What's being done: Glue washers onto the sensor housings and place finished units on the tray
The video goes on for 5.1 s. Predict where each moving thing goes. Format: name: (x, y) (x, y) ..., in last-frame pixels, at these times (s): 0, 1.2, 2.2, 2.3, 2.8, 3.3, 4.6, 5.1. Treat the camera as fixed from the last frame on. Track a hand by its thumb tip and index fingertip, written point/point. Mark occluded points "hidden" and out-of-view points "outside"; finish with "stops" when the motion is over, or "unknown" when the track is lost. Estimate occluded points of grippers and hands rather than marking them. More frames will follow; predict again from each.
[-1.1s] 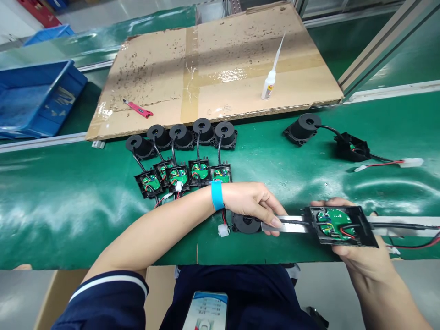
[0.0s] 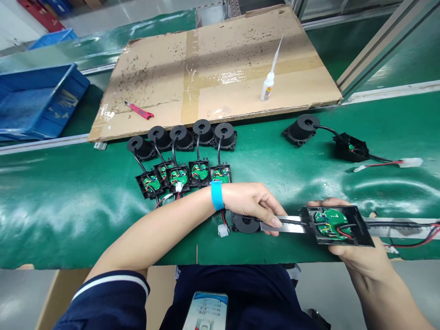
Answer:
steel ruler: (375, 225) (374, 218) (366, 221) (367, 221) (368, 222) (368, 222) (372, 231) (376, 231)
right hand: (327, 241)/(323, 205) (291, 215)/(296, 201) (335, 242)/(324, 198) (336, 241)/(324, 198) (331, 240)/(324, 199) (329, 240)/(320, 200) (336, 248)/(331, 204) (325, 247)/(330, 201)

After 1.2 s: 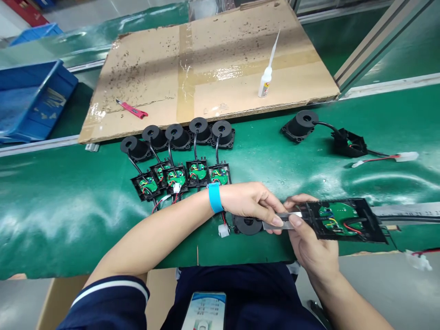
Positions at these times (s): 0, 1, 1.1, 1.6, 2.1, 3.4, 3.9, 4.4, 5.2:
steel ruler: (377, 214) (368, 218) (369, 218) (370, 218) (370, 219) (375, 228) (379, 228) (372, 217) (369, 215)
right hand: (292, 213)/(296, 199) (337, 240)/(325, 195) (338, 239)/(324, 195) (333, 238)/(324, 196) (331, 238)/(320, 197) (339, 245)/(331, 201) (327, 244)/(330, 198) (321, 233)/(324, 192) (318, 235)/(322, 197)

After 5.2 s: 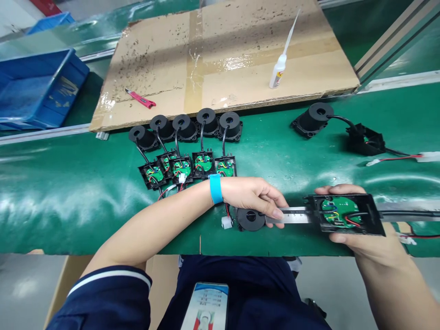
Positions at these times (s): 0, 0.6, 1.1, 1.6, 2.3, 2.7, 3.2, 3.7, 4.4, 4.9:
steel ruler: (384, 213) (382, 213) (382, 214) (384, 213) outside (412, 230) outside (401, 115) outside outside
black sensor housing with wired circuit box: (346, 214) (348, 217) (347, 217) (341, 213) (315, 203) (301, 198) (316, 194) (362, 178) stops
black sensor housing with wired circuit box: (365, 140) (365, 140) (365, 140) (365, 140) (365, 140) (365, 140) (365, 140) (366, 137) (415, 188) (331, 217)
left hand: (286, 228)/(287, 221) (282, 227)/(287, 221) (281, 223)/(289, 222) (285, 226)/(289, 220) (283, 200)/(280, 208) (259, 232)/(266, 205) (265, 213)/(281, 188) (313, 137)/(325, 118) (332, 187)/(323, 144) (320, 225)/(290, 195)
right hand: (324, 231)/(331, 194) (324, 233)/(331, 197) (324, 233)/(332, 197) (329, 232)/(326, 192) (377, 208)/(351, 182) (397, 212)/(369, 197) outside/(435, 175) (374, 147)/(378, 123) (427, 212)/(434, 170) unknown

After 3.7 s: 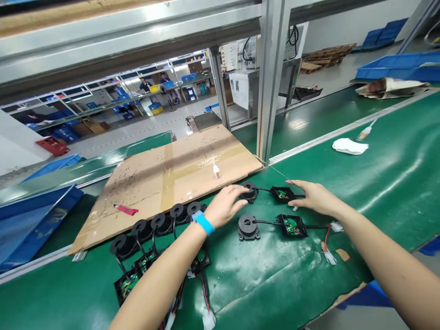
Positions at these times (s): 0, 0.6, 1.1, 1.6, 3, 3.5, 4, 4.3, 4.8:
steel ruler: (289, 179) (319, 204) (360, 249) (417, 314) (305, 251) (307, 261) (302, 261) (303, 267) (303, 247)
black sensor housing with wired circuit box: (283, 194) (303, 229) (282, 272) (301, 260) (282, 259) (287, 266) (286, 266) (290, 278) (289, 264)
left hand: (248, 208)/(250, 194) (251, 250)/(239, 221) (263, 285)/(249, 262) (285, 258)/(282, 255) (262, 252)/(263, 259) (266, 257)/(269, 260) (262, 277)/(259, 286) (254, 291)/(256, 299) (248, 282)/(256, 287)
right hand: (288, 200)/(286, 183) (312, 245)/(305, 214) unknown

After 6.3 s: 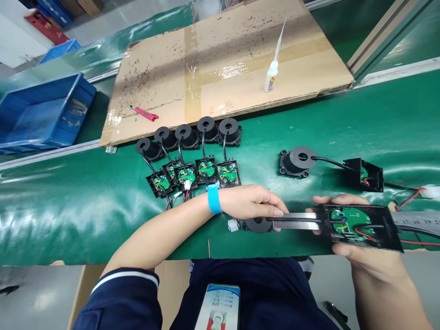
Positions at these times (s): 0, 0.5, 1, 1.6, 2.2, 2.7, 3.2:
steel ruler: (392, 220) (396, 226) (404, 232) (394, 234) stops
left hand: (284, 217)/(288, 228) (282, 226)/(282, 229) (283, 225)/(281, 228) (284, 227)/(282, 231) (284, 227)/(283, 230) (285, 227)/(283, 231) (284, 226)/(300, 222)
right hand: (329, 241)/(334, 202) (330, 246)/(335, 206) (344, 253)/(337, 207) (343, 252)/(337, 208) (339, 252)/(332, 208) (337, 251)/(333, 208) (339, 252)/(341, 208)

